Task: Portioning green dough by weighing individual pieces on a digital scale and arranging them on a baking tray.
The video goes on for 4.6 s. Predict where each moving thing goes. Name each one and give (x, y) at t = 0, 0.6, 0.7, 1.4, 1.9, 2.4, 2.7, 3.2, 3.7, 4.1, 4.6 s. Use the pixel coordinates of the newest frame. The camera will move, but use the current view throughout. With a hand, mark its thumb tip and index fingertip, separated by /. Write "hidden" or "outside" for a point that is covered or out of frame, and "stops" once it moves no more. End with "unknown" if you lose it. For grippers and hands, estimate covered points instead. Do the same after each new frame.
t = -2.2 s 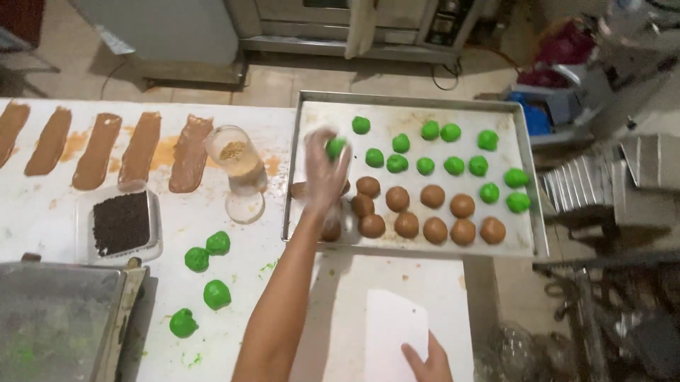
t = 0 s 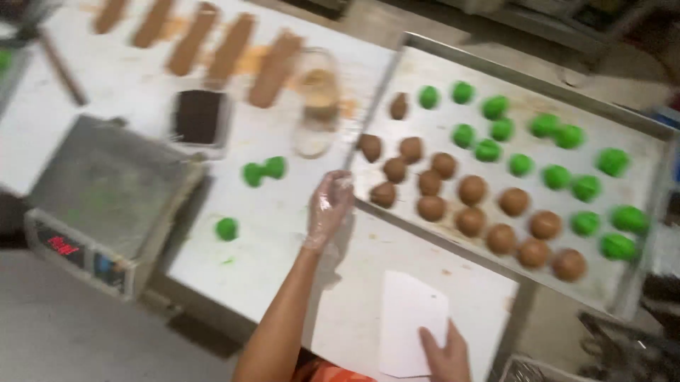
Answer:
white plastic dough scraper: (412, 324) (352, 285) (340, 286) (402, 320) (412, 325) (382, 300) (320, 269) (375, 303) (439, 319) (411, 316) (237, 250)
green dough ball: (275, 167) (296, 258) (304, 256) (372, 174) (405, 70) stops
green dough ball: (253, 174) (253, 174) (253, 174) (253, 174) (253, 174) (279, 206) (311, 244) (340, 264) (438, 78) stops
left hand: (353, 183)/(352, 175) (308, 245)/(313, 253) (318, 265)/(308, 252) (376, 170)/(373, 162) (375, 152)/(377, 143) (272, 219)/(280, 205) (316, 254)/(308, 242) (349, 276)/(355, 254) (471, 69)/(458, 48) (318, 233)/(309, 223) (231, 243)/(223, 235)
right hand: (422, 329)/(426, 315) (356, 294)/(373, 279) (345, 290)/(362, 274) (413, 327)/(427, 311) (424, 337)/(433, 323) (390, 305)/(402, 288) (327, 270)/(343, 254) (387, 308)/(401, 293) (445, 338)/(453, 319) (420, 322)/(428, 303) (240, 243)/(257, 221)

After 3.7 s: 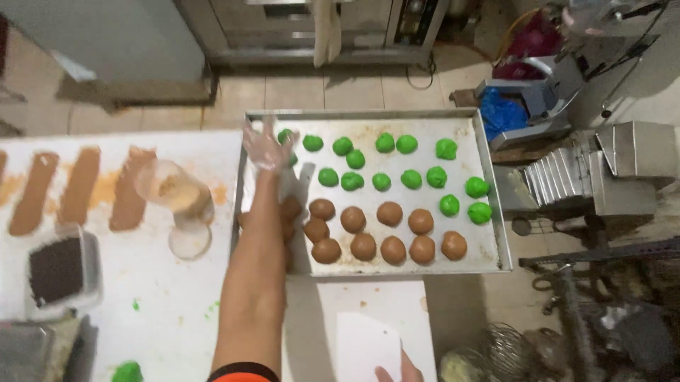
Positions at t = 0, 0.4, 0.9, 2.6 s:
white plastic dough scraper: (369, 350) (344, 362) outside (355, 358)
green dough ball: (127, 372) (127, 372) (128, 378) (359, 130)
left hand: (289, 127)/(270, 115) (216, 330)/(203, 325) outside (334, 141)/(320, 124)
right hand: (377, 368)/(383, 342) (351, 364)/(355, 340) outside/(152, 349) (347, 375)/(351, 353)

